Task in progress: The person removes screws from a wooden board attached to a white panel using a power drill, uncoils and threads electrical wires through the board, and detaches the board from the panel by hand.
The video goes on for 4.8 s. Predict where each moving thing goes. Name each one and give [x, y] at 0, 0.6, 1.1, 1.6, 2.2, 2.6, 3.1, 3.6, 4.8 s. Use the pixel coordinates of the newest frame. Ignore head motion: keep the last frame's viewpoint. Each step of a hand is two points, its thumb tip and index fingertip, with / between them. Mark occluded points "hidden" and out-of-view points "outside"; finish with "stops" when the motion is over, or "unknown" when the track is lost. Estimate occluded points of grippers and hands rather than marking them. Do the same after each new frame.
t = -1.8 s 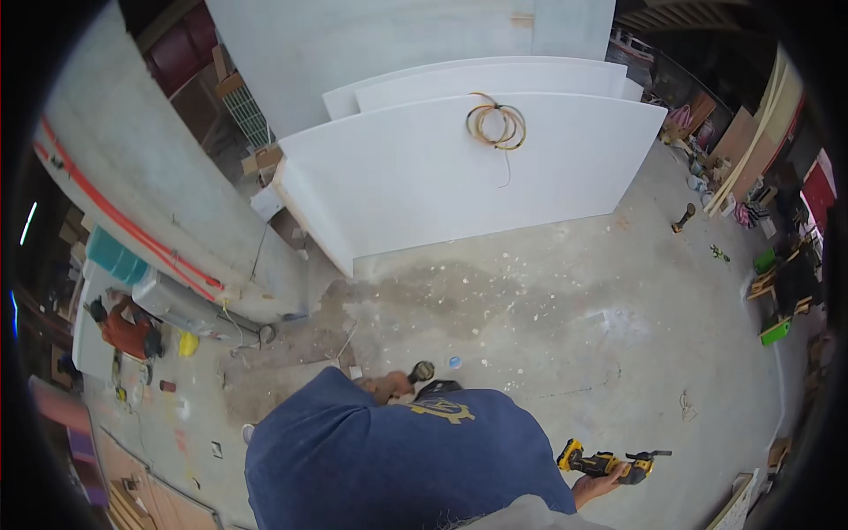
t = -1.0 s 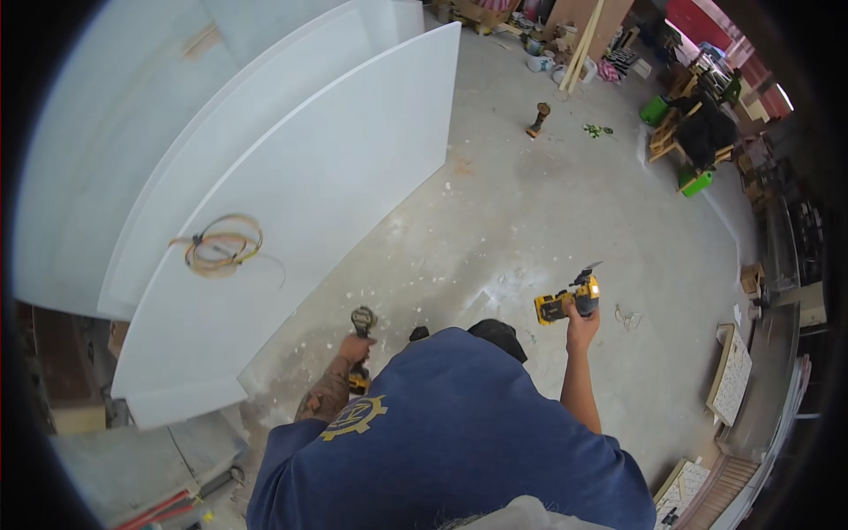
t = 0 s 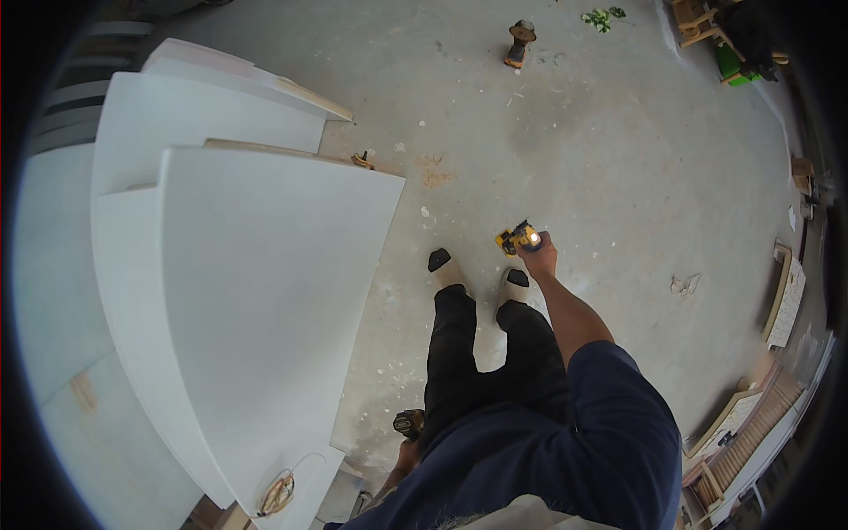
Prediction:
yellow and black cordless drill: [411, 427] [379, 406] [388, 402] [419, 447] [370, 495] outside outside [239, 509] [234, 509]
yellow and black oscillating multi-tool: [518, 238] [488, 213] [487, 216] [485, 213] [485, 213] [485, 213] [485, 213] hidden hidden
left hand: [428, 443]/[428, 439] [396, 408]/[396, 409] [406, 403]/[405, 409] [438, 442]/[438, 442] [376, 492]/[376, 486] outside outside/[257, 529] [245, 516]/[244, 508] [240, 516]/[237, 508]
right hand: [516, 251]/[532, 242] [486, 223]/[501, 214] [491, 233]/[507, 218] [483, 269]/[489, 253] [266, 444]/[258, 427] [218, 465]/[209, 456] [247, 450]/[239, 448] [244, 448]/[241, 448] [238, 439]/[240, 441]

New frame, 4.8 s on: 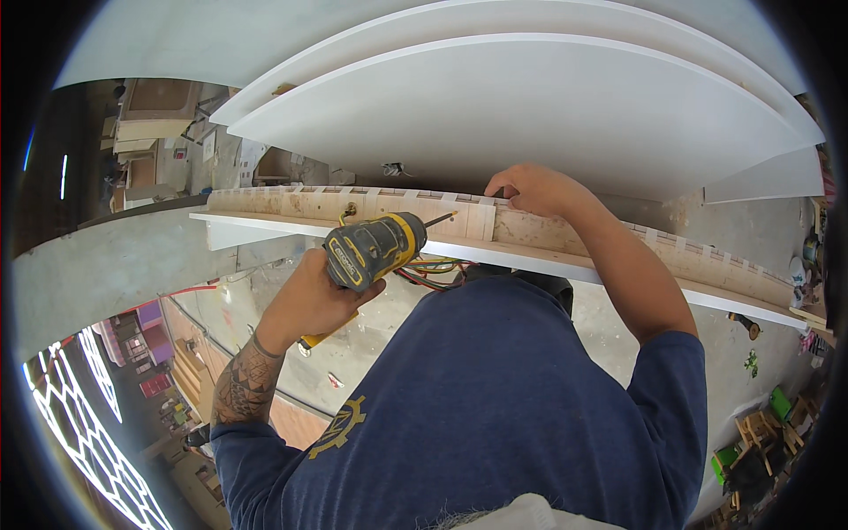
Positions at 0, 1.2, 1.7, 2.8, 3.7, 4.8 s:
yellow and black cordless drill: [371, 254] [371, 240] [380, 243] [290, 233] [313, 229] [297, 233]
left hand: [382, 284]/[377, 257] [370, 278]/[375, 243] [370, 284]/[369, 260] [299, 266]/[296, 249] [309, 258]/[313, 235] [307, 268]/[302, 259]
right hand: [514, 204]/[492, 195] [510, 205]/[494, 197] [467, 226]/[450, 206] [399, 177]/[400, 185] [405, 221]/[400, 201] [395, 215]/[387, 201]

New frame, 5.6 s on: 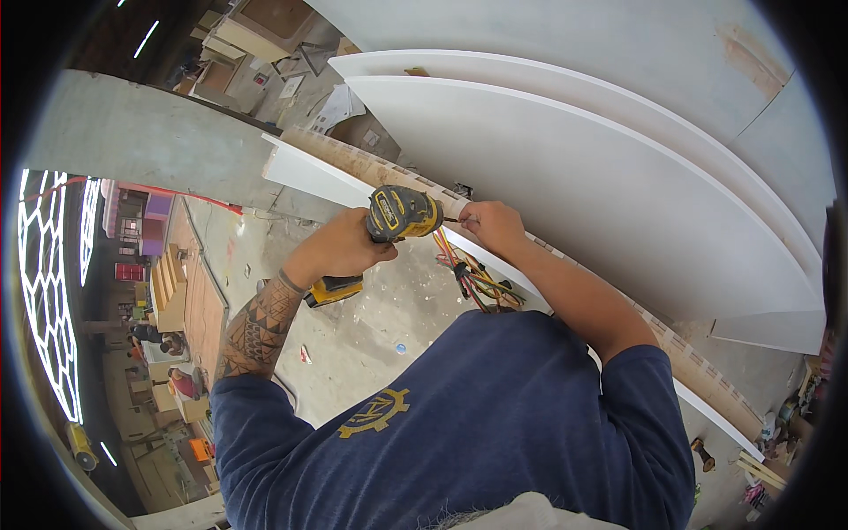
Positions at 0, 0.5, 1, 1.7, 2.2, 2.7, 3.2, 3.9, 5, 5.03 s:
yellow and black cordless drill: [398, 220] [344, 188] [340, 184] [344, 178] [357, 175] [348, 168] [292, 155] [305, 181] [317, 172] [319, 172]
left hand: [393, 251]/[385, 242] [352, 223]/[351, 204] [331, 206]/[341, 190] [333, 197]/[343, 185] [337, 192]/[348, 179] [329, 188]/[340, 174] [296, 178]/[303, 172] [302, 200]/[307, 191] [312, 192]/[321, 180] [313, 192]/[322, 180]
right hand: [467, 225]/[467, 221] [467, 219]/[464, 217] [473, 158]/[463, 163] [424, 198]/[425, 196] [421, 206]/[425, 193] [415, 205]/[417, 192] [417, 170]/[420, 172] [416, 145]/[428, 142] [412, 175]/[406, 170] [412, 175]/[405, 170]

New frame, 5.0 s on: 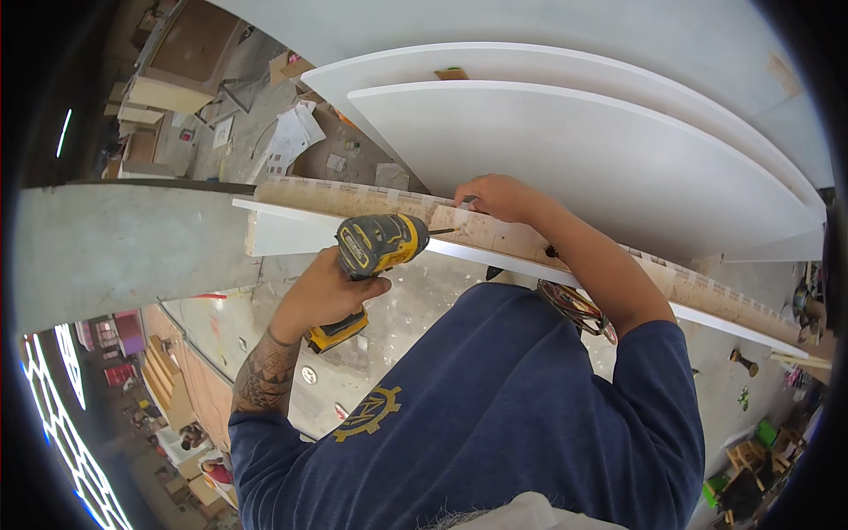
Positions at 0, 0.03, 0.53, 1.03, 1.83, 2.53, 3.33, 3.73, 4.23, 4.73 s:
yellow and black cordless drill: [376, 250] [381, 249] [402, 238] [412, 234] [426, 221] [366, 266] [334, 289] [305, 299] [226, 251] [308, 186]
left hand: [386, 284]/[383, 259] [387, 283]/[384, 258] [393, 279]/[388, 255] [396, 271]/[391, 247] [394, 261]/[393, 239] [368, 301]/[367, 280] [358, 306]/[361, 294] [339, 304]/[337, 278] [248, 229]/[233, 194] [344, 173]/[320, 168]

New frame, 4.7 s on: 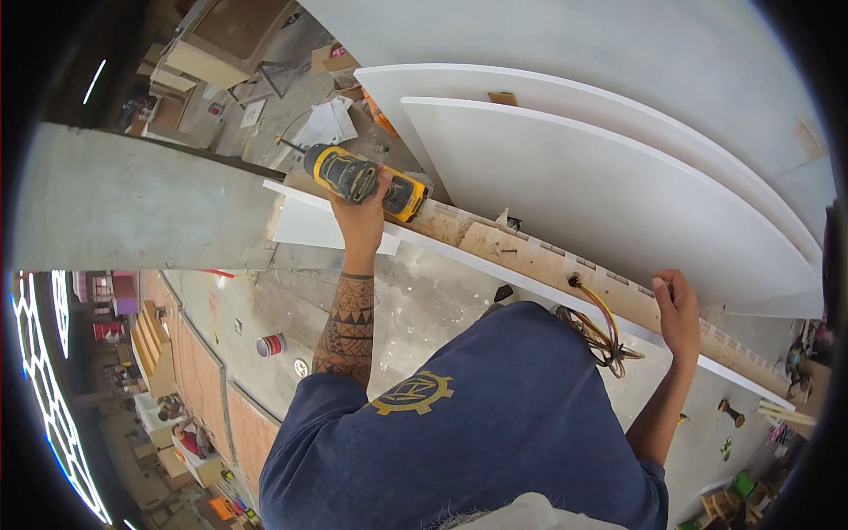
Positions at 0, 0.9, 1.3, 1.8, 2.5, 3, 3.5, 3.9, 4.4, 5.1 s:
yellow and black cordless drill: [355, 179] [356, 183] [354, 177] [346, 171] [374, 187] stops
coil of multicolored electrical wires: [598, 339] [599, 339] [608, 341] [628, 358] [623, 343] [624, 350] [634, 350] [638, 365] [629, 373] [613, 383]
left hand: [387, 173]/[364, 164] [377, 179]/[368, 175] [373, 171]/[363, 166] [374, 168]/[342, 157] [545, 313]/[534, 279] [576, 340]/[566, 294] [582, 352]/[571, 308] [613, 315]/[616, 292] [615, 311]/[610, 303] [603, 332]/[602, 327]
right hand: [658, 280]/[658, 282] [600, 365]/[624, 350] [615, 363]/[633, 343] [638, 353]/[651, 340] [654, 294]/[649, 300] [685, 302]/[665, 296] [687, 347]/[659, 342] [675, 359]/[656, 356] [638, 386]/[637, 381] [602, 366]/[593, 368]

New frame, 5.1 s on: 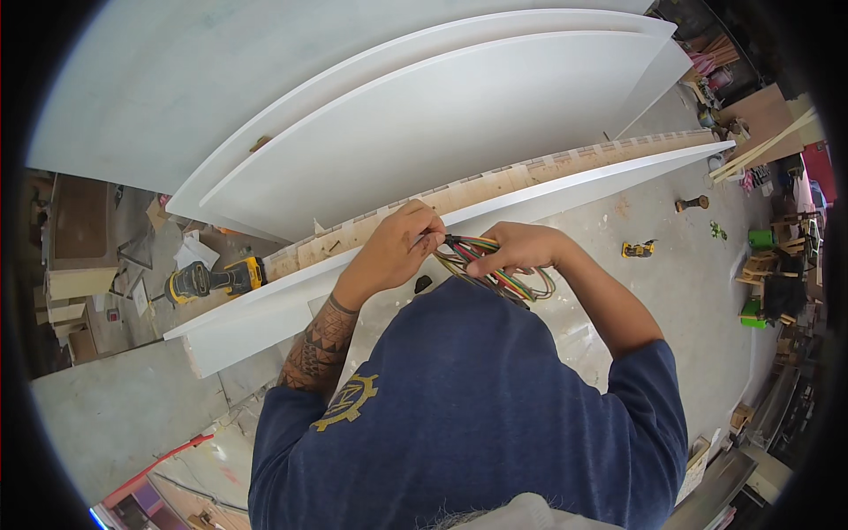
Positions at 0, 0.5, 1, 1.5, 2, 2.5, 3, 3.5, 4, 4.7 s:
coil of multicolored electrical wires: [493, 268] [479, 269] [493, 275] [494, 272] [448, 252] [448, 255] [452, 257] [483, 282] [487, 277] [484, 271]
left hand: [439, 238]/[437, 236] [447, 279]/[456, 262] [422, 302]/[424, 277] [507, 217]/[463, 237] [509, 239]/[455, 245] [515, 246]/[463, 255] [469, 248]/[455, 252] [463, 238]/[481, 227] [454, 204]/[454, 182] [450, 286]/[459, 281]
right hand: [476, 265]/[481, 272] [463, 249]/[475, 262] [466, 264]/[470, 270] [459, 265]/[460, 258] [449, 275]/[460, 268] [450, 278]/[460, 267] [452, 283]/[469, 267] [458, 260]/[476, 277] [464, 251]/[483, 275] [468, 241]/[485, 266]

